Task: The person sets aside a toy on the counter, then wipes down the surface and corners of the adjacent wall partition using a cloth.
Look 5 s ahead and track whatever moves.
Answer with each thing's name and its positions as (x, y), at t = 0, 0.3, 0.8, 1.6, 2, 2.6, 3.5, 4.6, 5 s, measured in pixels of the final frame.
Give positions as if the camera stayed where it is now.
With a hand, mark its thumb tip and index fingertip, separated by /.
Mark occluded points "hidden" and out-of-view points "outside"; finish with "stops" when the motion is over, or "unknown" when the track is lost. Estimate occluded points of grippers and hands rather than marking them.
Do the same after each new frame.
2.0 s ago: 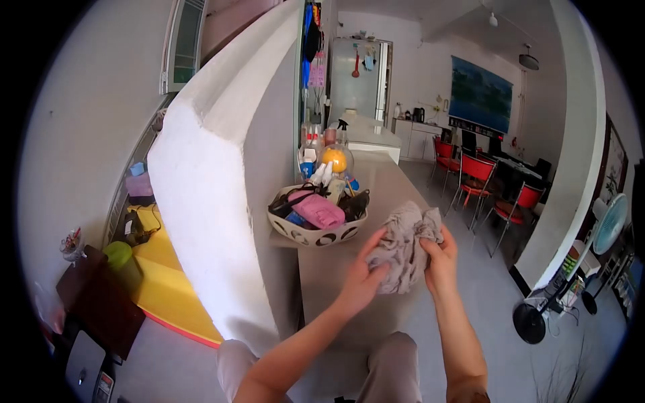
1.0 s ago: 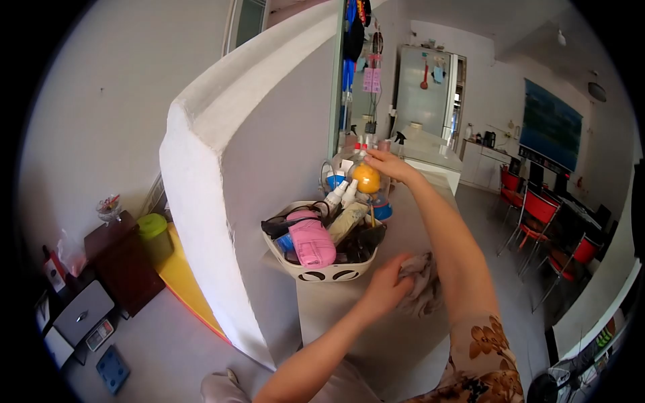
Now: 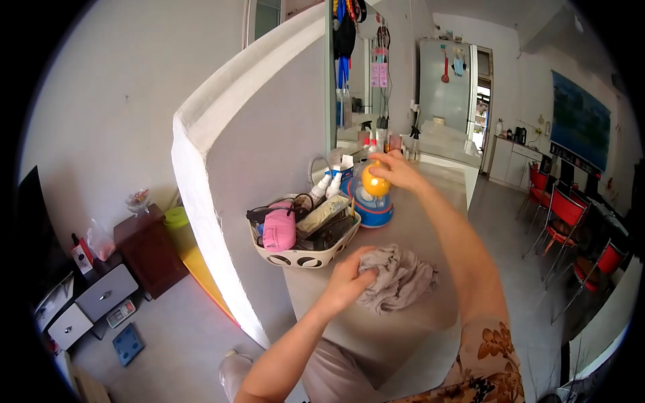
grey cloth: (395, 278) (396, 276) (411, 203) (396, 271) (404, 282) (404, 282) (404, 282) (395, 274) (404, 257)
blue and orange dome toy with yellow figure: (373, 195) (376, 197) (418, 220) (421, 207) (439, 205) (448, 208) (438, 208) (390, 205) (395, 204)
left hand: (375, 270)/(376, 250) (373, 268)/(371, 246) (405, 207)/(401, 182) (420, 282)/(411, 266) (402, 219)/(402, 207) (429, 207)/(431, 182) (411, 205)/(414, 180) (397, 302)/(399, 278) (392, 270)/(397, 253)
right hand: (370, 173)/(371, 158) (374, 173)/(377, 156) (406, 187)/(407, 167) (449, 173)/(438, 168) (474, 187)/(458, 181) (478, 194)/(462, 185) (470, 180)/(452, 174) (387, 160)/(389, 160) (405, 272)/(393, 230)

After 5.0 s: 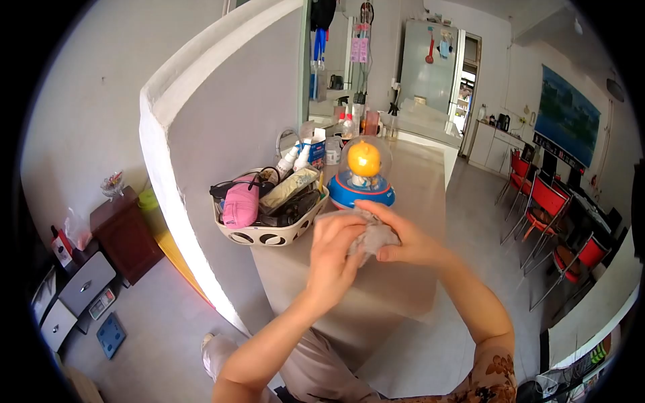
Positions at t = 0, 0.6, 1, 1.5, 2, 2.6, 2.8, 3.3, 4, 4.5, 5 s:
grey cloth: (373, 236) (384, 121) (370, 161) (415, 169) (380, 148) (403, 254) (389, 254) stops
blue and orange dome toy with yellow figure: (363, 177) (363, 178) (358, 187) (362, 178) (361, 180) (363, 179) (364, 179) (363, 178) (383, 174) (395, 174) (397, 175)
left hand: (360, 249)/(365, 231) (364, 236)/(366, 202) (359, 236)/(363, 203) (344, 225)/(352, 201) (343, 226)/(352, 202) (340, 224)/(352, 201) (339, 220)/(351, 201) (337, 218)/(349, 205) (344, 215)/(347, 199) (359, 182)/(358, 163) (366, 180)/(364, 165)
right hand: (373, 252)/(361, 205) (383, 125)/(390, 100) (388, 188)/(376, 168) (432, 166)/(420, 148) (387, 152)/(382, 133) (417, 249)/(396, 238) (406, 254)/(385, 238) (359, 165)/(375, 131) (406, 149)/(405, 136) (426, 155)/(421, 143) (427, 156)/(423, 142)

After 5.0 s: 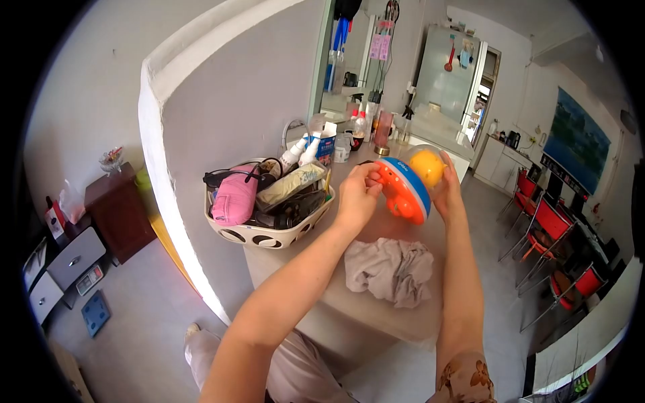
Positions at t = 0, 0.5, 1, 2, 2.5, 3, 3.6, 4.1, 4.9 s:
grey cloth: (390, 271) (390, 271) (390, 271) (390, 271) (390, 271) (390, 271) (390, 271) (365, 267) (184, 309)
blue and orange dome toy with yellow figure: (412, 183) (410, 183) (409, 184) (390, 179) (367, 169) (363, 167) stops
left hand: (378, 184)/(378, 168) (383, 184)/(376, 160) (377, 184)/(376, 165) (356, 254)/(366, 228) (242, 308)/(245, 296) (252, 316)/(258, 307) (242, 324)/(245, 316) (230, 333)/(232, 325) (187, 329)/(183, 304)
right hand: (446, 166)/(441, 150) (445, 164)/(438, 151) (441, 163)/(435, 149) (411, 150)/(424, 141) (357, 149)/(380, 125) (356, 151)/(377, 125) (395, 222)/(401, 187) (355, 282)/(352, 254) (175, 313)/(174, 291)

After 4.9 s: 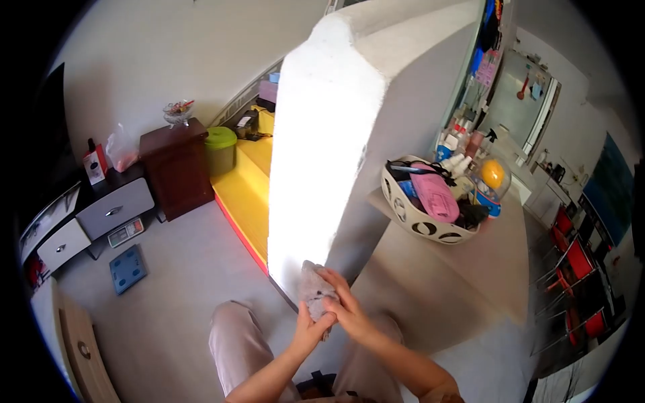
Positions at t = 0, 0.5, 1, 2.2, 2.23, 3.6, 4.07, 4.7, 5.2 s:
grey cloth: (317, 292) (295, 225) (330, 119) (320, 113) (315, 107) (316, 129) (313, 127) (330, 226) (411, 170)
cream basket with pink pouch and other items: (433, 199) (433, 199) (433, 199) (433, 199) (433, 199) (436, 208) (485, 245) (498, 245) (498, 245)
left hand: (332, 315)/(316, 287) (294, 224)/(289, 201) (336, 133)/(336, 101) (309, 129)/(327, 106) (308, 127)/(326, 103) (312, 146)/(335, 124) (309, 143)/(333, 122) (342, 231)/(340, 200) (357, 100)/(368, 74)
right hand: (324, 299)/(322, 274) (344, 325)/(344, 309) (322, 312)/(323, 299) (306, 289)/(306, 285) (306, 288)/(305, 284) (444, 242)/(464, 238) (490, 284)/(510, 280) (325, 275)/(369, 238) (412, 176)/(438, 168)

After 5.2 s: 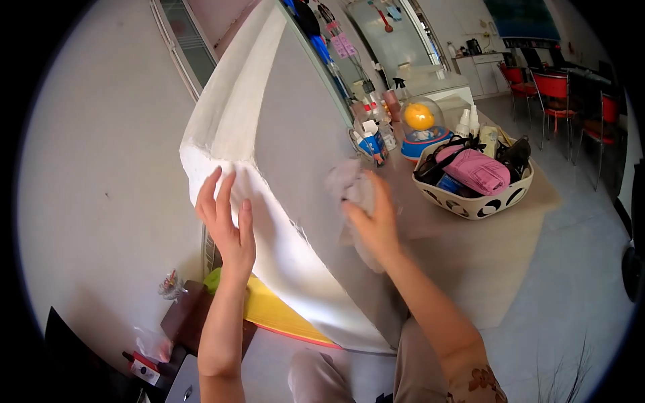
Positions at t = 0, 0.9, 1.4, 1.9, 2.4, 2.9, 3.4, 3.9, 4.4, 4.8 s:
grey cloth: (352, 191) (309, 196) (320, 135) (262, 99) (298, 93) (299, 66) (315, 74) (324, 96) (336, 88) (328, 86)
left hand: (244, 201)/(232, 175) (245, 167)/(236, 144) stops
right hand: (347, 204)/(363, 174) (304, 214)/(312, 186) (312, 133)/(329, 120) (261, 123)/(273, 95) (291, 103)/(302, 90) (294, 68)/(304, 60) (308, 57)/(306, 44) (318, 81)/(322, 80) (330, 70)/(326, 54) (318, 70)/(311, 59)

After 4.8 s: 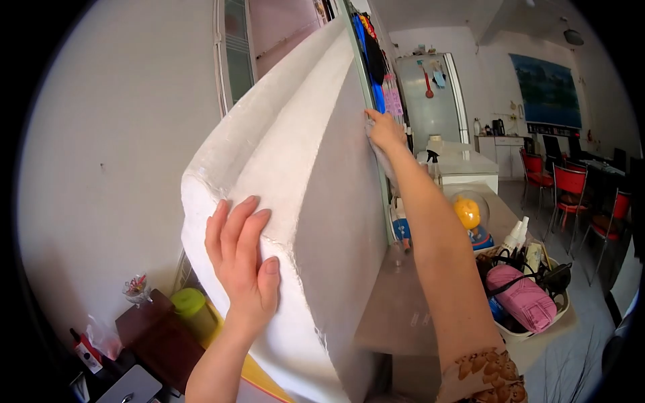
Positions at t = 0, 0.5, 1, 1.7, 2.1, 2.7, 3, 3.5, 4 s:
grey cloth: (377, 149) (379, 149) (378, 150) (365, 118) (374, 165) (379, 200) (379, 226) (378, 276) (377, 271)
right hand: (372, 127)/(367, 110) (372, 130)/(366, 114) (373, 130)/(370, 112) (358, 109)/(374, 103) (366, 162)/(379, 159) (363, 209)/(377, 197) (369, 241)/(377, 229) (370, 266)/(380, 257) (371, 231)/(375, 214)

